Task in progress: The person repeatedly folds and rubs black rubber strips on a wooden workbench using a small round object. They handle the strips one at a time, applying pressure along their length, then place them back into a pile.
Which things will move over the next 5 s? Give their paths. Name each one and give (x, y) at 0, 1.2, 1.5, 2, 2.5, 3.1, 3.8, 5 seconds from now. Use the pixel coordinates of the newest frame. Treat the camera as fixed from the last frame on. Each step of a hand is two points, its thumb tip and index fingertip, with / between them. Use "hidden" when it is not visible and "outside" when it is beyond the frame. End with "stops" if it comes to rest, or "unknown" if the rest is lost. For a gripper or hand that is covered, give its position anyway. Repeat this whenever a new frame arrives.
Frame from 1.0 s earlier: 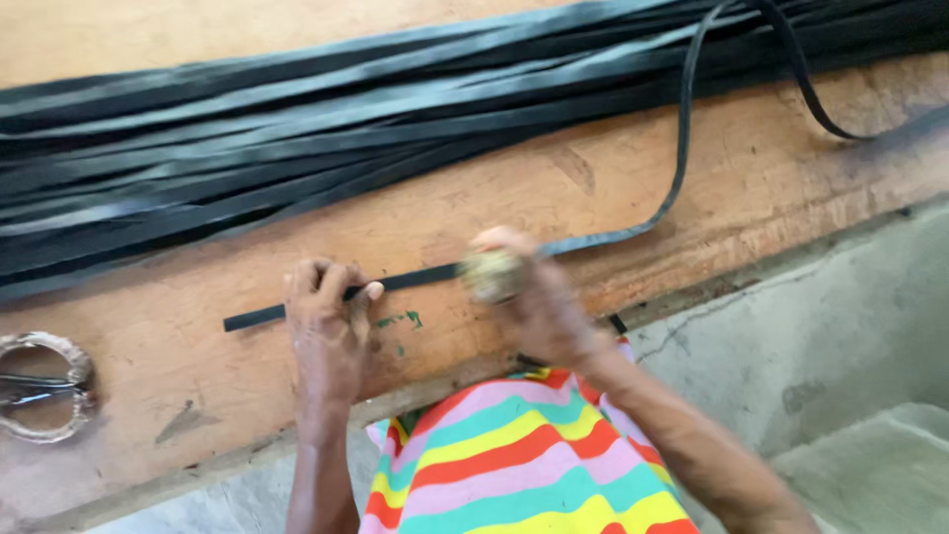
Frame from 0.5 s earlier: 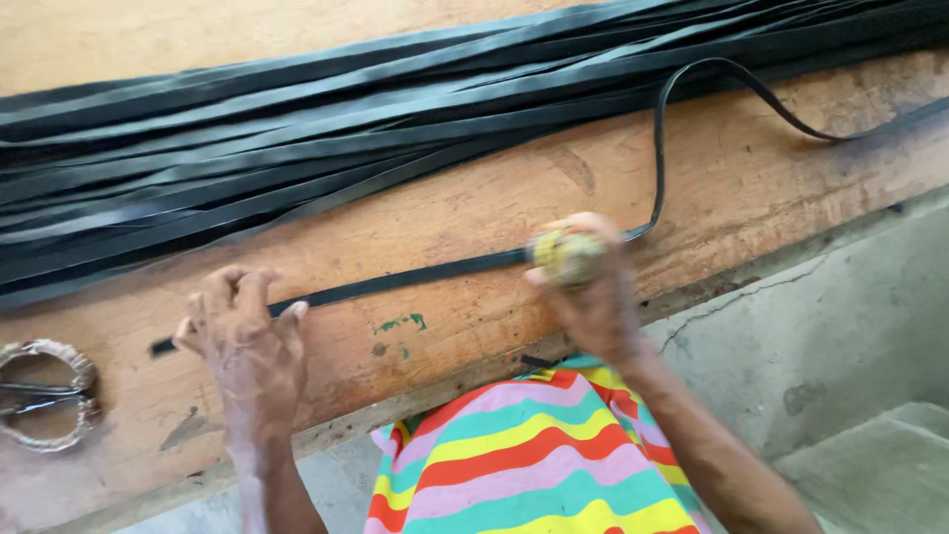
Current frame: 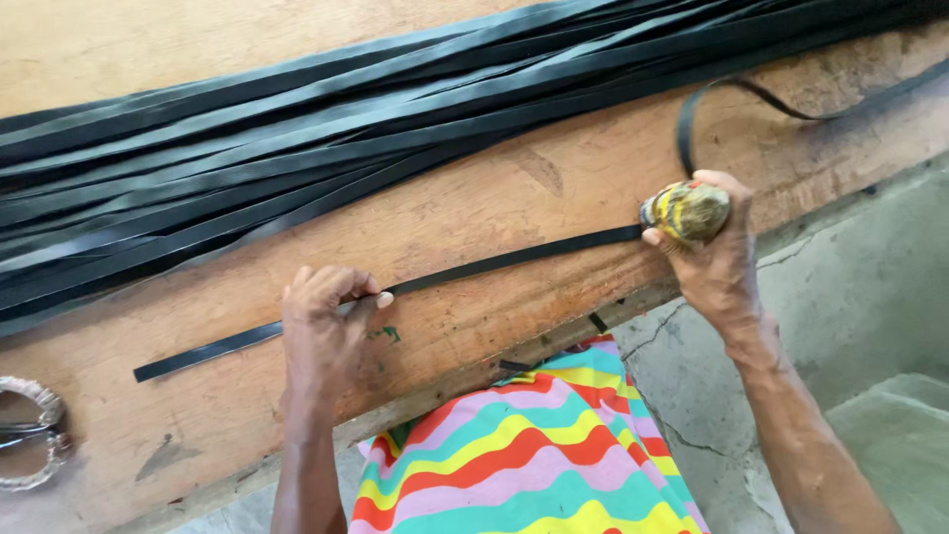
small glass bottle with yellow label: (684, 212) (425, 283) (546, 260) (342, 319) (537, 234) (643, 207) (697, 205) (581, 243)
single black rubber strip: (685, 157) (513, 263) (467, 278) (476, 259) (448, 267) (383, 272) (363, 302) (270, 267)
left hand: (382, 298)/(369, 292) (337, 296)/(327, 268) (347, 304)/(335, 294) (315, 317)/(303, 306) (315, 320)/(302, 315) (260, 319)/(251, 313) (388, 292)/(371, 291) (289, 316)/(276, 301)
right hand: (635, 230)/(687, 175) (429, 300)/(438, 234) (525, 277)/(552, 227) (376, 329)/(359, 273) (508, 254)/(534, 197) (598, 227)/(649, 171) (639, 228)/(692, 170) (534, 269)/(575, 212)

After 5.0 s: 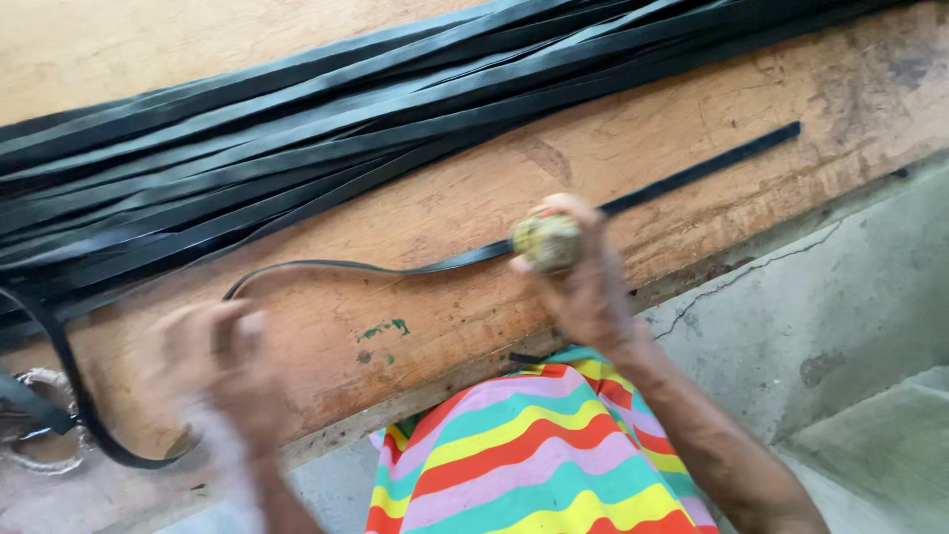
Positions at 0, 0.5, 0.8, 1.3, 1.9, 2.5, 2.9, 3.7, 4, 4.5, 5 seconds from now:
small glass bottle with yellow label: (546, 242) (719, 178) (662, 176) (501, 253) (730, 148) (738, 160) stops
single black rubber strip: (242, 283) (194, 344) (157, 316) (91, 330) (109, 310) (72, 335) (56, 317) (223, 124) (226, 171) hidden hidden
left hand: (270, 328)/(256, 314) (407, 290)/(400, 279) (347, 306)/(342, 298) (362, 314)/(346, 305) (368, 313)/(354, 305) (381, 328)/(379, 316) (264, 322)/(235, 307) (46, 324)/outside (29, 316)/outside (230, 279)/(44, 280) (229, 256)/(57, 238)
right hand: (515, 267)/(550, 207) (656, 192)/(724, 140) (609, 196)/(667, 157) (480, 282)/(494, 217) (676, 166)/(786, 110) (663, 235)/(675, 205) (680, 281)/(682, 275) outside outside (582, 141)/(696, 24) (571, 133)/(679, 14)

